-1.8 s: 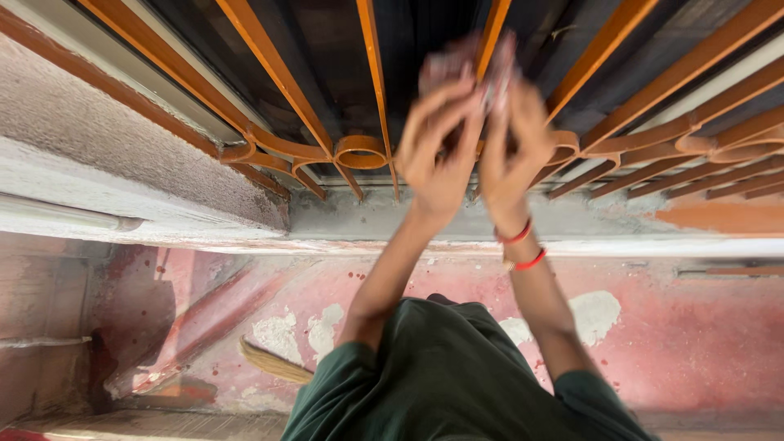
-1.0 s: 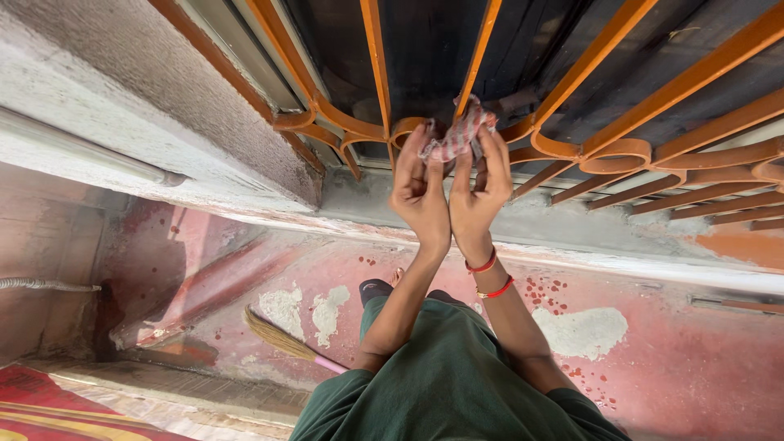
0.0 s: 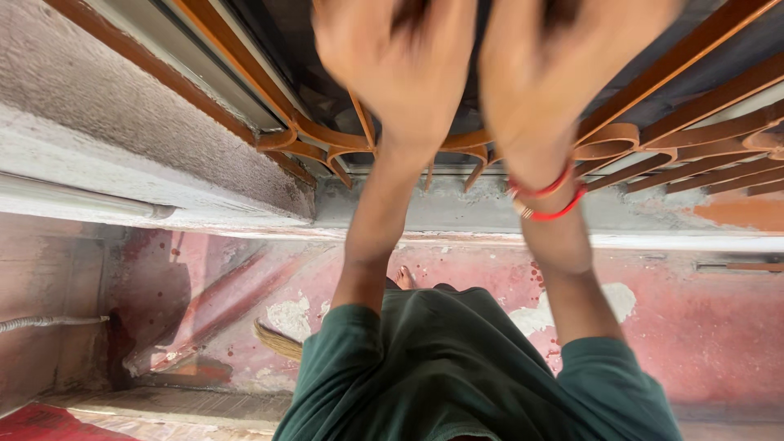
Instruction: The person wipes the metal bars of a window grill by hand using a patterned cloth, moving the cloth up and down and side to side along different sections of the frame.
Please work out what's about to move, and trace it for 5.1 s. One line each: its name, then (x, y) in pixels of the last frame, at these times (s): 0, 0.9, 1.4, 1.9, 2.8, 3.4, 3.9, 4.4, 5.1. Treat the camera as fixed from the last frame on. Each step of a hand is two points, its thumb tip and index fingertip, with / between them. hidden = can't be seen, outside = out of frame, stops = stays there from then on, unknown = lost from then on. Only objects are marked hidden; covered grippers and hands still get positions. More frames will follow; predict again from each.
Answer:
red and white checked cloth: (422, 125) (384, 125) (371, 31) (365, 28) (365, 142) (318, 111) (261, 74) (372, 217) (547, 279)
left hand: outside (361, 139)/(346, 121) outside outside (345, 166)/(332, 154) (226, 36)/(204, 26) (237, 78)/(213, 62) (343, 216)/(335, 210) (520, 271)/(520, 265)
right hand: outside (397, 139)/(400, 117) unknown

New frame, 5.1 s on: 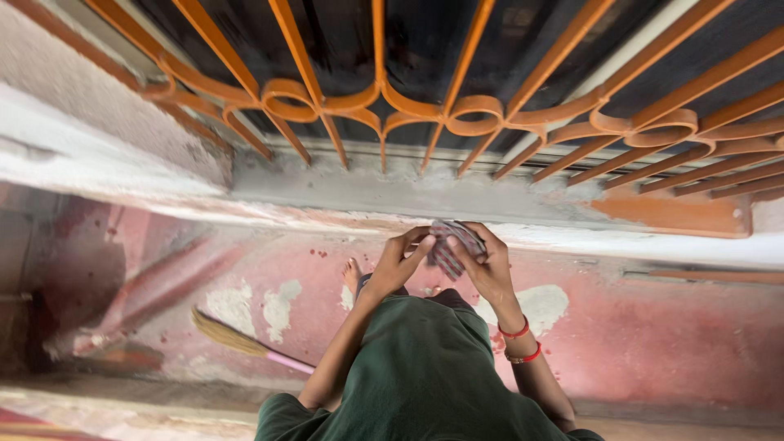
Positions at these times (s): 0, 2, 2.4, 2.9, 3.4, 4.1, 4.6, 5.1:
red and white checked cloth: (452, 245) hidden (456, 85) (526, 5) outside outside (517, 6) outside
left hand: (428, 238)/(431, 232) outside (459, 105)/(472, 87) (526, 33)/outside outside outside (507, 28)/outside (543, 22)/outside
right hand: (451, 242)/(454, 228) (545, 196)/(543, 180) (535, 196)/(534, 178) (511, 200)/(506, 181) (532, 177)/(534, 153) (620, 116)/(614, 85) (627, 106)/(632, 62) (636, 117)/(635, 78)

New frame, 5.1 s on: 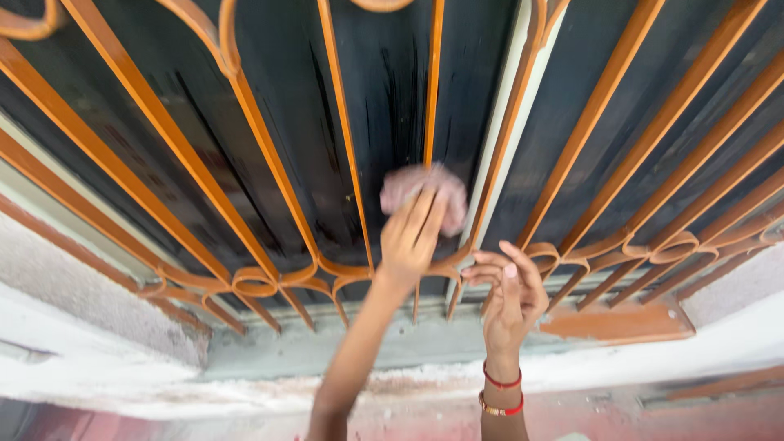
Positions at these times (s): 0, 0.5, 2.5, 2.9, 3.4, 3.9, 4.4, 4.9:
red and white checked cloth: (424, 196) (428, 149) hidden (473, 193) (439, 249) (431, 220) (449, 209) (463, 182)
left hand: (437, 219)/(439, 193) (427, 192)/(424, 183) (477, 128)/(496, 119) (461, 226)/(464, 216) (446, 266)/(432, 251) (431, 242)/(427, 236) (448, 246)/(440, 219) (433, 198)/(435, 178)
right hand: (512, 268)/(504, 243) (507, 268)/(497, 248) (529, 277)/(518, 273) (527, 275)/(515, 274) (527, 277)/(514, 278) (533, 290)/(514, 293) (528, 321)/(510, 319) (543, 316)/(528, 316)

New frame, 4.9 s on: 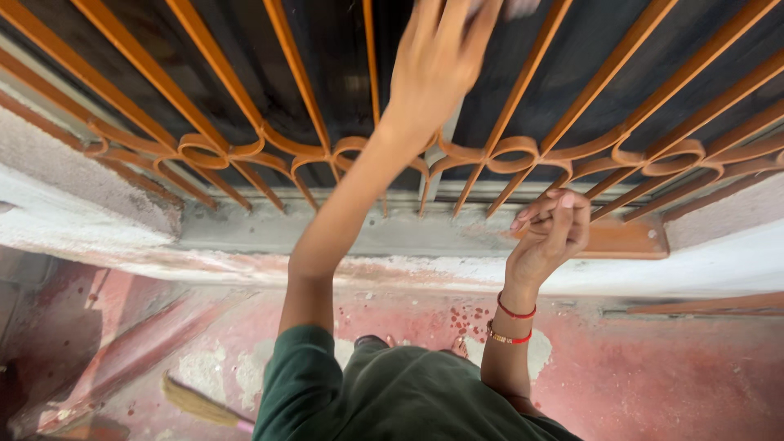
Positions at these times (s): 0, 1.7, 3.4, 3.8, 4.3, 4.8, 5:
red and white checked cloth: (517, 7) outside hidden (551, 95) (551, 101) (541, 122) (522, 132)
left hand: (471, 33)/outside outside outside (541, 116)/(554, 87) (559, 137)/(570, 108) (531, 167)/(547, 145) (510, 175)/(525, 153)
right hand: (571, 200)/(553, 199) (665, 129)/(643, 133) (685, 130)/(669, 129) (682, 141)/(668, 140) (682, 133)/(666, 137) (637, 131)/(625, 135) (631, 134)/(616, 139)

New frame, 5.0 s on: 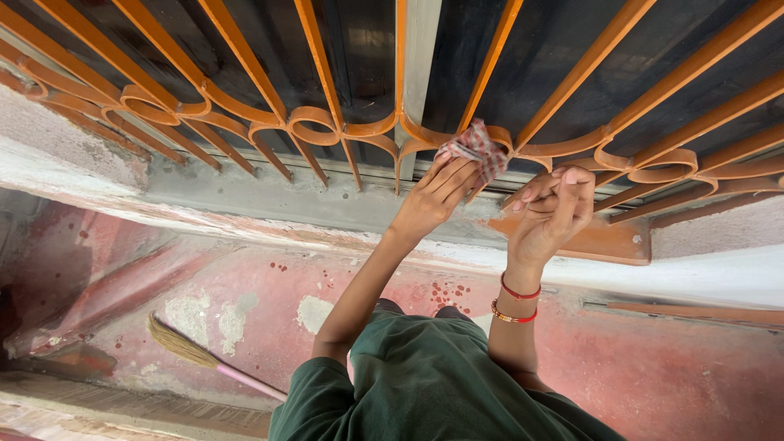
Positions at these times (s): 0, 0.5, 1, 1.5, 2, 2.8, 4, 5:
red and white checked cloth: (477, 149) (397, 195) (402, 105) (389, 115) (410, 118) (371, 137) (357, 153) (383, 170)
left hand: (460, 193)/(476, 173) (387, 186)/(386, 166) (393, 176)/(399, 152) (390, 188)/(399, 166) (400, 194)/(407, 173) (372, 189)/(375, 173) (335, 206)/(344, 189) (377, 212)/(382, 193)
right hand: (572, 175)/(558, 177) (396, 200)/(412, 187) (390, 125)/(397, 105) (361, 127)/(370, 115) (397, 136)/(401, 117) (380, 154)/(375, 144) (359, 180)/(356, 155) (377, 177)/(381, 152)

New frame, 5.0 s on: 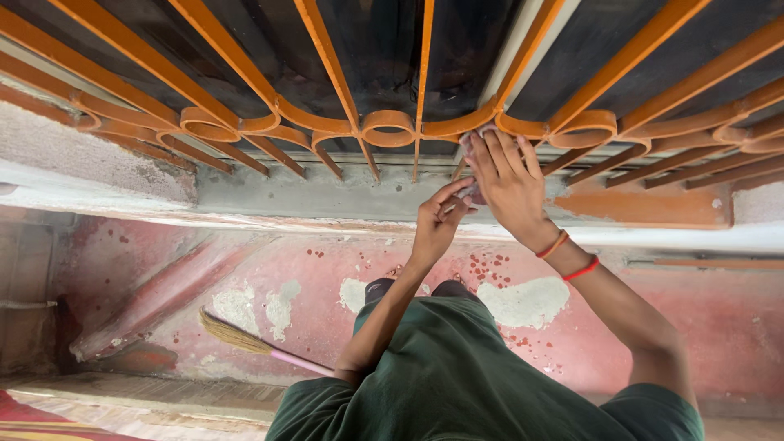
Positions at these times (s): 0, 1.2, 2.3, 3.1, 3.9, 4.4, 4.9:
red and white checked cloth: (475, 157) (345, 155) (318, 139) (337, 182) (270, 166) (286, 194) (304, 179)
left hand: (467, 201)/(470, 180) (347, 190)/(350, 173) (327, 202)/(327, 184) (309, 218)/(311, 206) (287, 216)/(287, 201) (279, 222)/(284, 211) (293, 209)/(296, 200)
right hand: (473, 165)/(478, 139) (351, 176)/(342, 146) (317, 148)/(306, 114) (354, 194)/(358, 181) (287, 190)/(261, 164) (296, 202)/(288, 183) (310, 194)/(294, 183)

